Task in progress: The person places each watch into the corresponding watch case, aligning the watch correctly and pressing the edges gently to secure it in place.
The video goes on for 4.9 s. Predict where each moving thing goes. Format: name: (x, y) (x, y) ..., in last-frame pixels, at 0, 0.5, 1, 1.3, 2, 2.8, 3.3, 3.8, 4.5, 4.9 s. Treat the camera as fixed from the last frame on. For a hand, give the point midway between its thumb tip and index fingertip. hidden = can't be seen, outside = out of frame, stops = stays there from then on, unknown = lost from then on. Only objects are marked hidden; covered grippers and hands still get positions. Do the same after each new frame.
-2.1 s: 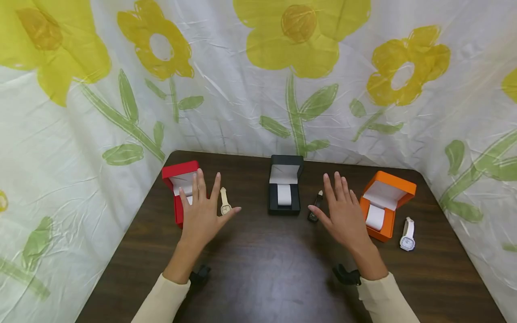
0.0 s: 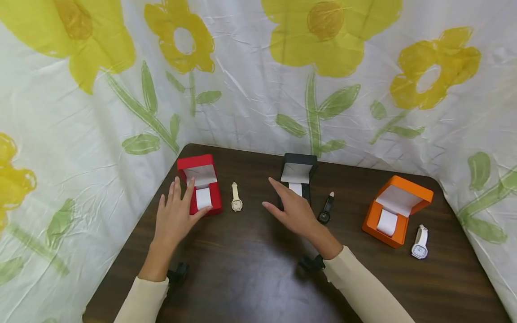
right hand: (263, 191) (250, 198) (244, 200) (241, 203) (236, 205) stops

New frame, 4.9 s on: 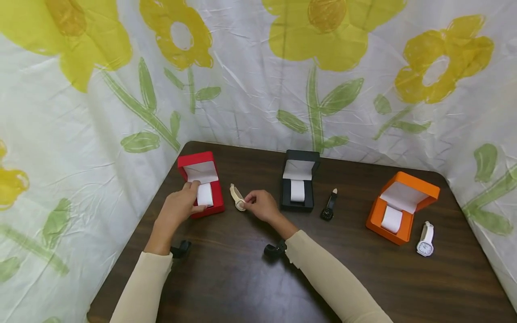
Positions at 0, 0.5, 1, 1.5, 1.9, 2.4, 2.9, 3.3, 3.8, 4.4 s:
cream-strapped gold watch: (240, 203) (242, 201) (243, 200) (244, 199) (247, 198) (256, 194) (266, 193) (272, 192) (279, 193) (285, 194)
white watch cushion: (204, 195) (204, 197) (203, 197) (203, 197) (201, 196) (201, 195) (213, 199) (228, 200) (247, 203) (264, 205)
left hand: (198, 198) (197, 200) (197, 199) (197, 198) (196, 198) (196, 197) (208, 199) (223, 200) (243, 202) (259, 203)
right hand: (239, 205) (242, 203) (242, 202) (243, 201) (247, 200) (255, 196) (266, 194) (272, 193) (278, 193) (284, 194)

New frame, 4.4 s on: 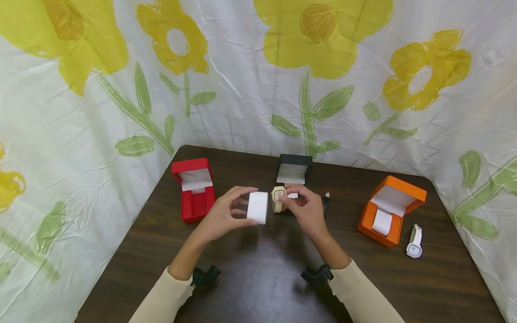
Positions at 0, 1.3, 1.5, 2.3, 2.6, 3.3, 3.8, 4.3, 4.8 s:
cream-strapped gold watch: (279, 196) (275, 202) (272, 203) (269, 201) (270, 199) (272, 198) (271, 201) (273, 204) (275, 208)
right hand: (277, 196) (272, 202) (271, 205) (269, 212) (270, 211) (273, 212) (271, 218) (276, 213) (277, 207)

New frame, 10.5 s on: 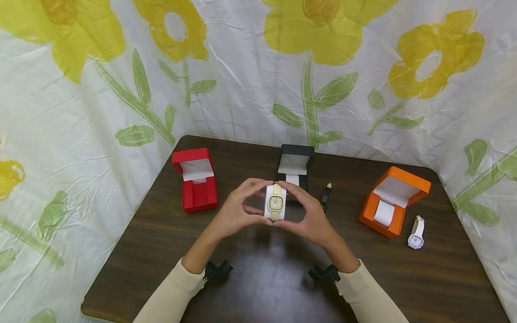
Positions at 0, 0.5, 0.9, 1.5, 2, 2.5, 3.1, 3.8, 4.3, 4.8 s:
cream-strapped gold watch: (276, 203) (272, 203) (262, 205) (241, 202) (224, 196) (209, 190) (202, 186) (198, 186) stops
white watch cushion: (275, 203) (271, 203) (261, 205) (241, 202) (224, 197) (210, 192) (202, 188) (198, 188) stops
left hand: (269, 203) (264, 202) (255, 205) (233, 202) (215, 197) (201, 192) (194, 187) (190, 189) stops
right hand: (274, 204) (276, 199) (261, 205) (244, 204) (227, 197) (212, 192) (205, 188) (201, 188) stops

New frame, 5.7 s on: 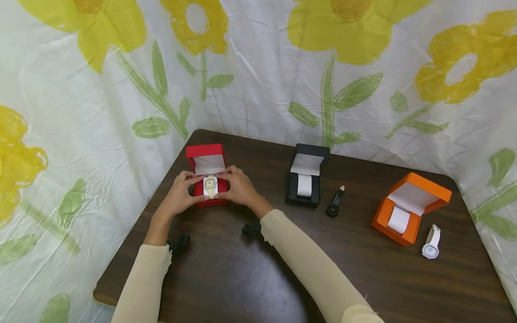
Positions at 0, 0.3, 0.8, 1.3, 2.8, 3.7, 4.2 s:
left hand: (202, 187) (198, 185) (177, 151) (186, 147) (189, 166) (196, 192) (196, 193)
right hand: (211, 185) (213, 184) (222, 150) (214, 145) (215, 162) (215, 165) (216, 168)

